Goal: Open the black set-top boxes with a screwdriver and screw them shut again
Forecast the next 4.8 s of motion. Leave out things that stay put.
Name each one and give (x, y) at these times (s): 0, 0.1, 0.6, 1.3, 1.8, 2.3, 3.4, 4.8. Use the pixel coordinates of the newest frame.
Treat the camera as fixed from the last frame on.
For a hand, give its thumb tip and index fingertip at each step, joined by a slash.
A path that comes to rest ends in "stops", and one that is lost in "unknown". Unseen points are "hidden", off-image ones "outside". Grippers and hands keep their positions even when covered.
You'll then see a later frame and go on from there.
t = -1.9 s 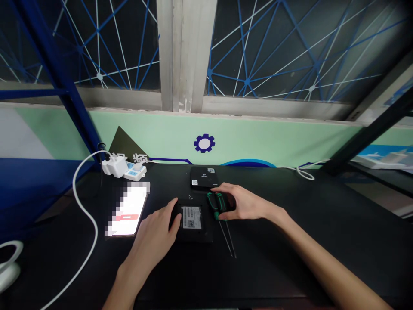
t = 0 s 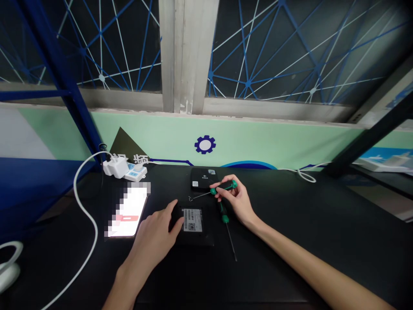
left hand: (179, 216)/(176, 201) (179, 216)/(176, 201) (179, 216)/(176, 200) (179, 214)/(175, 200) (179, 213)/(175, 199) (183, 216)/(187, 211) (182, 217)/(188, 215) (177, 214)/(175, 202)

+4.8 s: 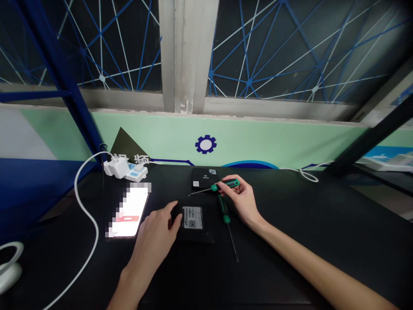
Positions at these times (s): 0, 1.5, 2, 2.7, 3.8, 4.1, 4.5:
green and black screwdriver: (216, 188) (210, 194) (210, 194) (210, 193) (219, 194) (218, 195) (228, 188)
left hand: (178, 214)/(176, 202) (180, 214)/(185, 207) (180, 214)/(186, 207) (180, 214)/(187, 209) (179, 214)/(182, 204) stops
right hand: (219, 183)/(224, 182) (214, 188)/(220, 190) (214, 188)/(220, 190) (214, 188)/(219, 189) (220, 185)/(228, 185) (220, 186)/(227, 186) (229, 179)/(237, 179)

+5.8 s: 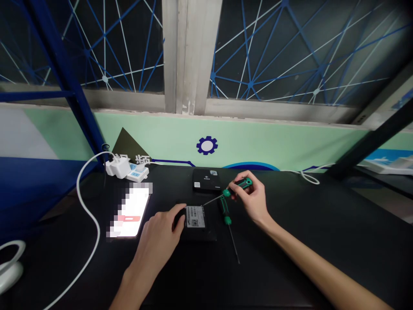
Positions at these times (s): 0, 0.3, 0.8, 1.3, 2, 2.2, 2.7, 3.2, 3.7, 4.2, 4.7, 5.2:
green and black screwdriver: (228, 192) (221, 197) (221, 195) (221, 195) (231, 189) (229, 191) (229, 190) (218, 202) (222, 199) (223, 201) (222, 202) (222, 198)
left hand: (181, 216)/(185, 205) (187, 219)/(195, 212) (186, 218)/(194, 211) (185, 217)/(190, 212) (181, 216)/(181, 204) (180, 217)/(181, 204) (180, 215)/(181, 203) (179, 216)/(181, 203) (180, 216)/(180, 202) (178, 213)/(177, 202) stops
right hand: (229, 183)/(238, 183) (221, 188)/(230, 188) (223, 186)/(231, 187) (223, 185)/(231, 186) (233, 180)/(241, 180) (232, 181)/(240, 181) (231, 182)/(240, 182) (219, 192)/(227, 191) (223, 187)/(229, 187) (221, 186)/(228, 188) (219, 187)/(227, 190) (222, 185)/(229, 185)

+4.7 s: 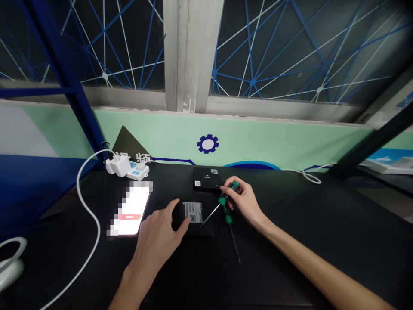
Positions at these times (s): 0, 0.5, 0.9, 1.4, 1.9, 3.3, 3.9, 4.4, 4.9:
green and black screwdriver: (223, 201) (223, 197) (220, 192) (224, 190) (220, 187) (211, 184) stops
left hand: (185, 216)/(177, 200) (184, 214)/(176, 201) (179, 210)/(178, 203) (183, 213)/(183, 200) (187, 226)/(183, 199) (187, 220)/(184, 196) stops
right hand: (220, 186)/(227, 189) (223, 184)/(230, 184) (223, 185)/(229, 182) (227, 182)/(233, 180) (220, 183)/(225, 172) (206, 188)/(203, 183) (202, 194)/(211, 198) (205, 191)/(211, 197) (205, 191)/(210, 195)

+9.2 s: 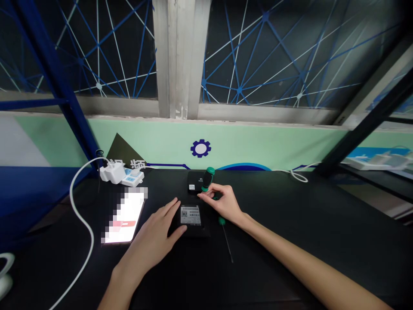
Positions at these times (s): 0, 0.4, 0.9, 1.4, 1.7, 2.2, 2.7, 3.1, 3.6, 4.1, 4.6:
left hand: (184, 226)/(180, 201) (184, 226)/(180, 201) (185, 226)/(181, 201) (184, 226)/(183, 204) (185, 226)/(183, 205) (184, 225)/(182, 205) (179, 216)/(180, 210) (174, 216)/(174, 210) (172, 219)/(170, 220) (174, 215)/(172, 204) (179, 217)/(177, 203)
right hand: (198, 194)/(204, 199) (200, 193)/(200, 200) (199, 194)/(201, 200) (200, 193)/(200, 198) (201, 193)/(201, 198) (201, 192)/(203, 194) (204, 189)/(205, 192) (204, 189)/(205, 191) (205, 188)/(206, 191) (202, 190)/(205, 197) (201, 191)/(204, 196)

